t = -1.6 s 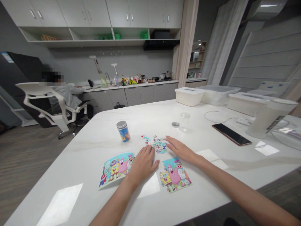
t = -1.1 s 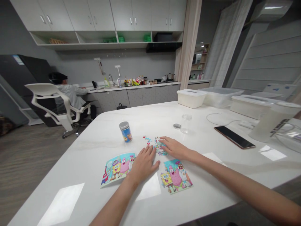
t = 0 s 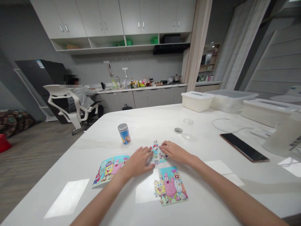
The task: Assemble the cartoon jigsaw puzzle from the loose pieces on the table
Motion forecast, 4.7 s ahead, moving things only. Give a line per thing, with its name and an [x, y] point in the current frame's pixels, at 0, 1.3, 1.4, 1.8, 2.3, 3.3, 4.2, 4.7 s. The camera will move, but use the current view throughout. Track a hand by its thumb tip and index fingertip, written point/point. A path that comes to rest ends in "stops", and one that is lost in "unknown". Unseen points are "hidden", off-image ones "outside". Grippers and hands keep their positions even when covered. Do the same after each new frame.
left hand: [154, 164]/[154, 154] [156, 151]/[156, 153] [154, 149]/[154, 151] [150, 148]/[151, 150] [150, 152]/[150, 151] [150, 151]/[152, 150] [150, 151]/[153, 149] [149, 151]/[151, 149]
right hand: [162, 148]/[160, 151] [174, 154]/[169, 153] [174, 152]/[168, 153] [174, 149]/[167, 150] [172, 150]/[167, 148] [173, 150]/[168, 149] stops

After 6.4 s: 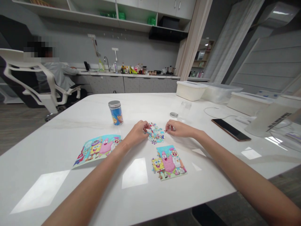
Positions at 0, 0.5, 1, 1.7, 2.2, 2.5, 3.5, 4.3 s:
right hand: [169, 132]/[166, 131] [169, 133]/[166, 131] [169, 133]/[166, 132] [168, 134]/[167, 132] [165, 132]/[162, 131] [164, 133]/[159, 132] stops

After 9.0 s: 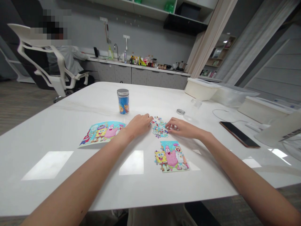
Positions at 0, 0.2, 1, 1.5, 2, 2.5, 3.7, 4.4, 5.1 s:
turquoise jigsaw piece: hidden hidden hidden hidden hidden [158, 124] [159, 140] stops
left hand: [148, 123]/[149, 123] [147, 124]/[149, 123] [147, 123]/[150, 123] [148, 123]/[150, 123] [147, 123]/[149, 123] [156, 124]/[157, 126] [156, 140]/[157, 141] stops
right hand: [168, 131]/[165, 129] [169, 130]/[166, 128] [165, 128]/[161, 127] [166, 128]/[163, 127] [167, 127]/[164, 127] [164, 129]/[162, 128] [167, 151]/[172, 151] stops

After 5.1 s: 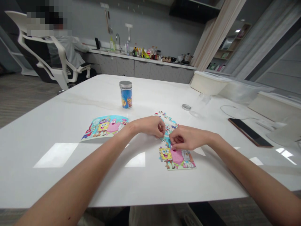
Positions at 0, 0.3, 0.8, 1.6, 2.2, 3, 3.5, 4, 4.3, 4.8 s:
turquoise jigsaw piece: [164, 137] [164, 137] [164, 138] [164, 138] [165, 138] [166, 140] [166, 138] [160, 130] [157, 125] [152, 118]
left hand: [160, 136]/[162, 138] [161, 137]/[163, 138] [160, 137]/[163, 138] [160, 137]/[162, 138] [162, 139]/[162, 139] [163, 140]/[162, 139] [164, 139]/[162, 138] [154, 124]/[151, 127] [157, 124]/[154, 127] [189, 168]/[191, 146]
right hand: [172, 149]/[178, 149] [172, 149]/[178, 149] [171, 149]/[178, 149] [172, 149]/[179, 149] [172, 149]/[178, 149] [172, 149]/[178, 149] [171, 147]/[178, 147] [175, 111]/[176, 128] [179, 106]/[177, 125] [178, 107]/[178, 124]

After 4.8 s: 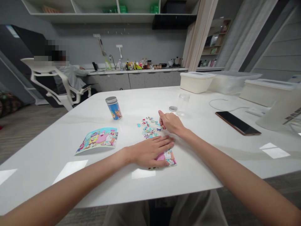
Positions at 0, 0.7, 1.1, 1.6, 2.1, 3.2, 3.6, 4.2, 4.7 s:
left hand: [169, 165]/[174, 144] [169, 166]/[177, 150] [169, 167]/[175, 161] [174, 176]/[172, 176] [188, 199]/[184, 173] [173, 182]/[176, 163] [189, 206]/[178, 161] [188, 197]/[179, 157] [186, 197]/[179, 158]
right hand: [157, 110]/[161, 126] [160, 110]/[164, 125] [161, 111]/[164, 126] [160, 113]/[163, 127] [159, 114]/[162, 128] [156, 120]/[159, 128] [156, 122]/[156, 125] [150, 135]/[146, 133] [150, 137]/[145, 137]

